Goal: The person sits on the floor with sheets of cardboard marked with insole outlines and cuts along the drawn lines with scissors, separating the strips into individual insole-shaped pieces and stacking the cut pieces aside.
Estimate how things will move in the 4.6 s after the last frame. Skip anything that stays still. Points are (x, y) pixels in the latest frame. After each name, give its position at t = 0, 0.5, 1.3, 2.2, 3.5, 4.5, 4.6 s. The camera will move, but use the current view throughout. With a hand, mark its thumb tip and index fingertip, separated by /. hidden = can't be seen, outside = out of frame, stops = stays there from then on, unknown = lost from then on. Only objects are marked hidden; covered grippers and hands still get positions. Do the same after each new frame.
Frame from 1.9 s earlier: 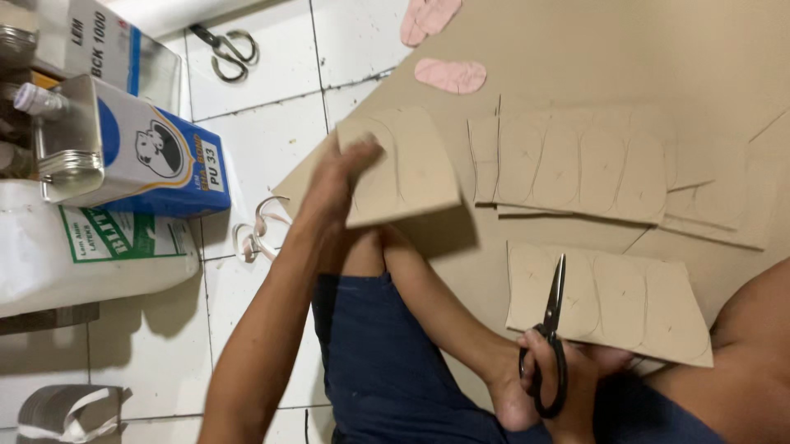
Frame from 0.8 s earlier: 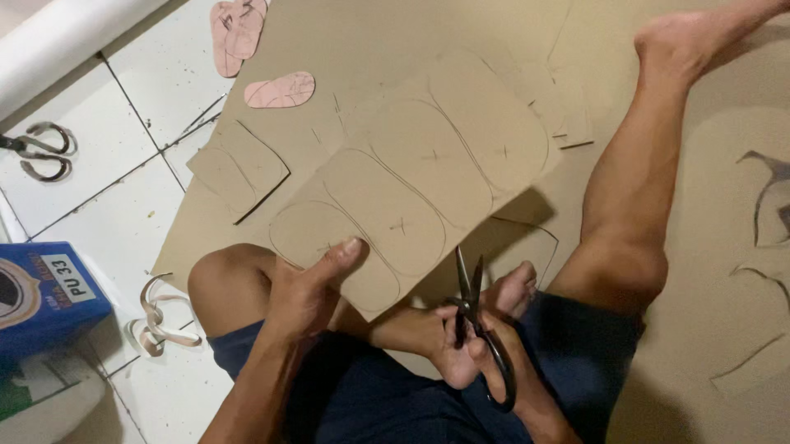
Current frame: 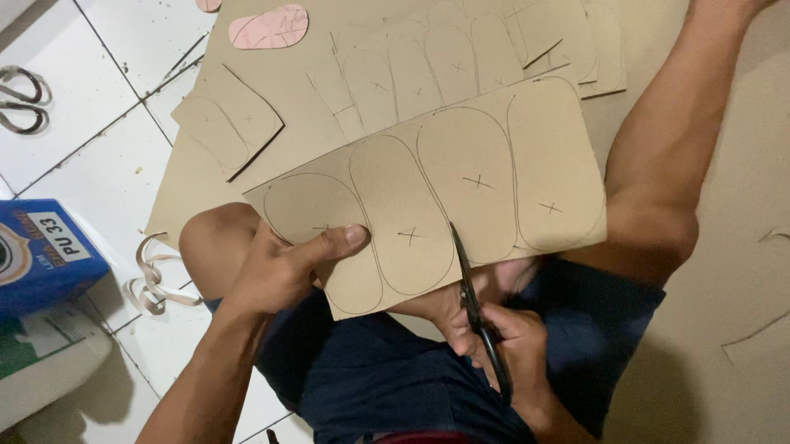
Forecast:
black-handled scissors: (473, 308) (480, 318) (481, 319) (486, 317) (546, 249) (502, 238) (496, 241)
cardboard strip with X-marked outlines: (432, 197) (443, 227) (416, 269) (401, 285) (214, 91) hidden hidden
two-outline cardboard piece: hidden hidden hidden hidden (442, 165) (208, 105) (208, 105)
cardboard strip with X-marked outlines: (432, 64) (432, 64) (432, 64) (432, 64) (432, 64) (432, 64) (432, 81)
left hand: (359, 234)/(358, 205) (366, 254)/(375, 223) (378, 265)/(386, 229) (390, 276)/(397, 235) (416, 179)/(410, 193) (425, 95)/(389, 81) (419, 97)/(381, 84)
right hand: (448, 334)/(457, 317) (453, 344)/(466, 332) (457, 323)/(448, 298) (461, 319)/(456, 307) (525, 247)/(515, 256) (477, 250)/(486, 236) (470, 252)/(478, 241)

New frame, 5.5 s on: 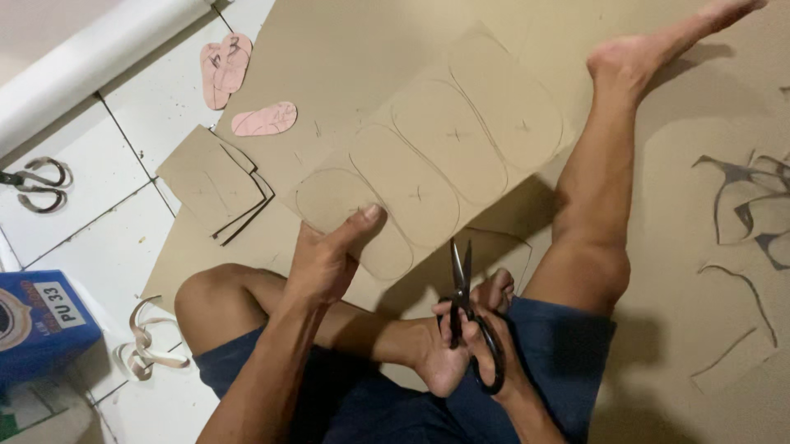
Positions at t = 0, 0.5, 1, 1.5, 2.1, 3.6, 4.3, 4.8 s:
black-handled scissors: (467, 311) (462, 340) (466, 355) (470, 360) (475, 362) (492, 310) (499, 323) (492, 309)
cardboard strip with X-marked outlines: (432, 154) (420, 221) (418, 232) (428, 267) (401, 310) (246, 187) (236, 185) hidden
two-outline cardboard piece: hidden hidden hidden hidden hidden (461, 268) (397, 217) (219, 176)
left hand: (373, 209)/(368, 177) (355, 263)/(354, 236) (348, 270)/(349, 242) (360, 297)/(364, 269) (370, 309)/(375, 282) (200, 209)/(190, 201) (378, 240)/(376, 234) (249, 203)/(227, 187)
right hand: (468, 321)/(441, 314) (453, 360)/(443, 329) (444, 388)/(452, 366) (443, 391)/(463, 380) (450, 366)/(443, 341) (480, 310)/(471, 322) (478, 330)/(476, 338) (480, 325)/(475, 322)

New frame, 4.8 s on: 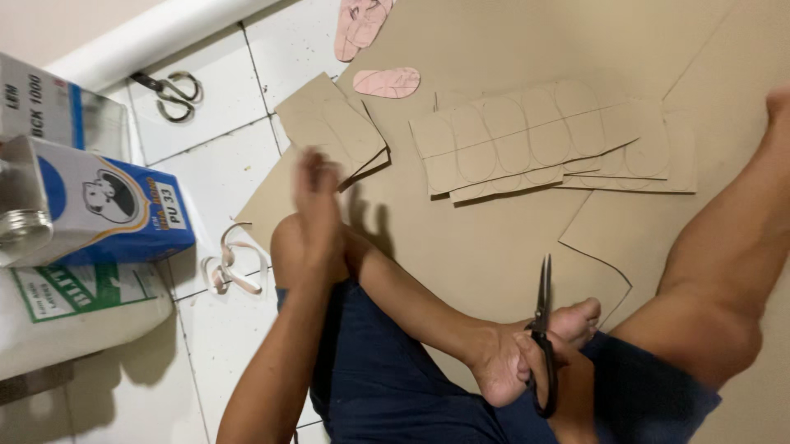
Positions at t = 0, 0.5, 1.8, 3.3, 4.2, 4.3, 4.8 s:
black-handled scissors: (542, 333) (527, 343) (522, 352) (513, 385) (507, 389) (507, 390) (505, 382)
center-lined cardboard with insole outlines: (525, 133) (525, 133) (565, 220) (560, 294) (523, 312) stops
left hand: (338, 160)/(320, 138) (467, 181)/(446, 158) (433, 245)/(440, 213) (418, 282)/(431, 237) (425, 300)/(434, 267) (425, 300)/(433, 268) (424, 302)/(438, 273)
right hand: (525, 344)/(519, 339) (504, 346)/(506, 346) (512, 371)/(489, 333) (485, 413)/(491, 389) (481, 386)/(481, 368) (480, 385)/(481, 371) (480, 380)/(475, 374)

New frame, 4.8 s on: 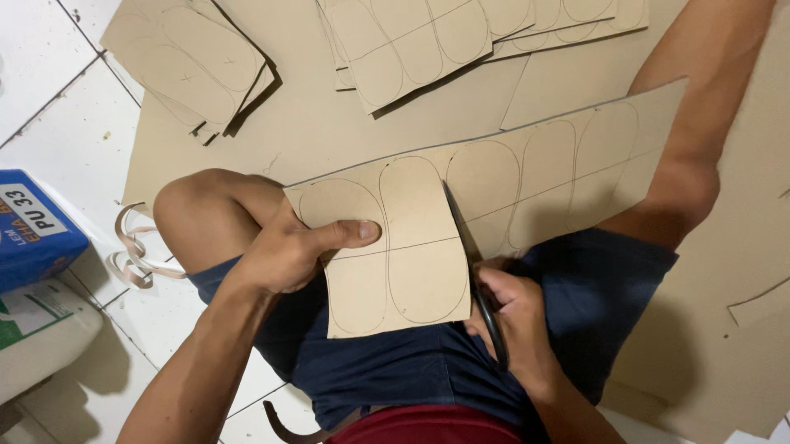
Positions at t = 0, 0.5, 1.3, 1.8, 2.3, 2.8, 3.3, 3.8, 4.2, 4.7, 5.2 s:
black-handled scissors: (478, 284) (474, 224) (507, 241) (489, 245) (482, 259) (490, 276) (486, 285) (493, 284) (497, 302) (495, 236) (506, 226)
center-lined cardboard with insole outlines: (481, 210) (539, 125) (524, 98) (440, 88) (437, 130) (455, 177) (451, 192) (454, 222) (455, 227) (462, 191) (462, 191)
center-lined two-outline cardboard piece: hidden (315, 165) (183, 54) (183, 54) (183, 54) (183, 54) (183, 54) (183, 54) (183, 54) (183, 54) hidden
center-lined two-outline cardboard piece: hidden hidden hidden hidden hidden hidden hidden hidden hidden (307, 151) (218, 73)
left hand: (373, 234)/(384, 198) (273, 135)/(295, 122) (503, 123)/(466, 111) (386, 164)/(383, 122) (381, 201)/(377, 160) (388, 238)/(392, 201) (367, 240)/(371, 200) (389, 251)/(396, 219) (395, 255)/(403, 214) (279, 162)/(273, 140) (452, 173)/(420, 145)
right hand: (454, 289)/(449, 284) (462, 234)/(455, 248) (489, 247)/(478, 249) (482, 265)/(459, 234) (462, 289)/(458, 257) (466, 302)/(471, 282) (467, 318)/(464, 300) (464, 284)/(459, 266) (462, 287)/(465, 273) (481, 246)/(473, 252) (490, 234)/(483, 241)

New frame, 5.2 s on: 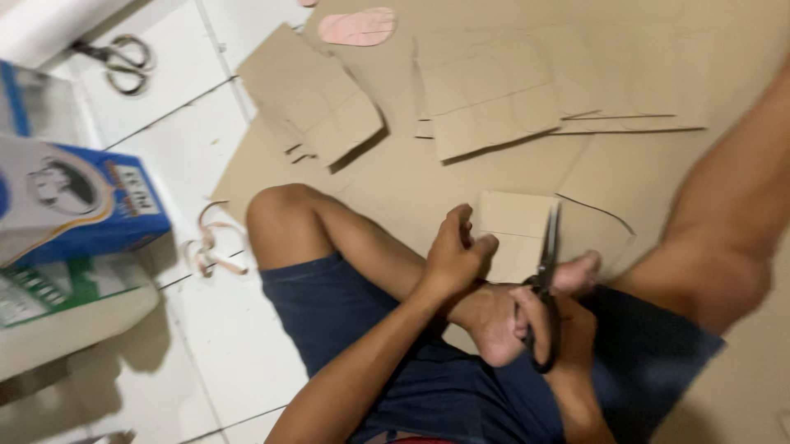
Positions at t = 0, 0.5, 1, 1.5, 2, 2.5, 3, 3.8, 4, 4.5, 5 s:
black-handled scissors: (542, 290) (520, 310) (513, 321) (512, 332) (520, 356) (522, 348) (525, 351) (517, 352) (514, 355) (512, 359) (514, 371)
center-lined cardboard with insole outlines: (515, 234) (488, 151) (494, 188) (493, 199) (497, 247) (487, 266) (504, 297) (483, 334) (468, 340) (448, 357) (427, 324)
left hand: (494, 229)/(467, 197) (441, 187)/(428, 171) (481, 243)/(488, 259) (486, 263)/(463, 301) (479, 287)/(459, 337) (478, 281)/(466, 320) (471, 272)/(480, 293) (483, 293)/(477, 324) (478, 300)/(479, 320) (476, 324)/(482, 333) (464, 274)/(474, 283)
right hand: (525, 295)/(516, 300) (504, 320)/(497, 302) (499, 338)/(483, 299) (483, 359)/(487, 334) (485, 352)/(481, 328) (499, 367)/(495, 348) (495, 354)/(495, 326) (495, 365)/(489, 338) (488, 367)/(485, 340) (487, 382)/(486, 352) (484, 393)/(487, 369)

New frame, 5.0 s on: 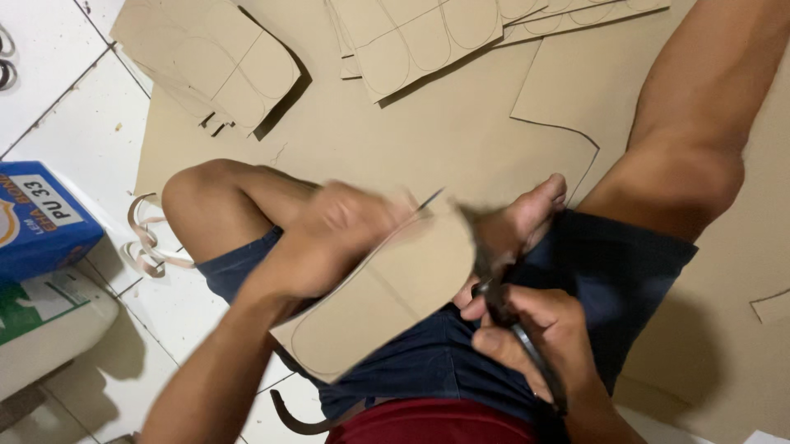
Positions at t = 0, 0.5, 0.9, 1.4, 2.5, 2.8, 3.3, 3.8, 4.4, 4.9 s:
black-handled scissors: (496, 306) (499, 297) (496, 301) (494, 306) (495, 307) (494, 304) (499, 301) (483, 310) (485, 318) (487, 318)
center-lined cardboard with insole outlines: (380, 286) (384, 273) (378, 272) (381, 278) (381, 260) (377, 264) (377, 250) (366, 224) (394, 231) (417, 253)
left hand: (423, 222)/(437, 229) (435, 258)/(462, 249) (431, 263)/(466, 266) (427, 276)/(444, 280) (429, 262)/(447, 268) (429, 263)/(445, 265) (432, 263)/(437, 267) (412, 260)/(417, 247) (398, 242)/(407, 249) (418, 255)/(435, 261)
right hand: (469, 332)/(470, 309) (473, 333)/(458, 280) (480, 343)/(464, 297) (487, 351)/(464, 286) (488, 357)/(462, 301) (489, 356)/(463, 296) (506, 362)/(469, 292) (483, 373)/(459, 318) (465, 377)/(460, 324) (456, 361)/(469, 336)

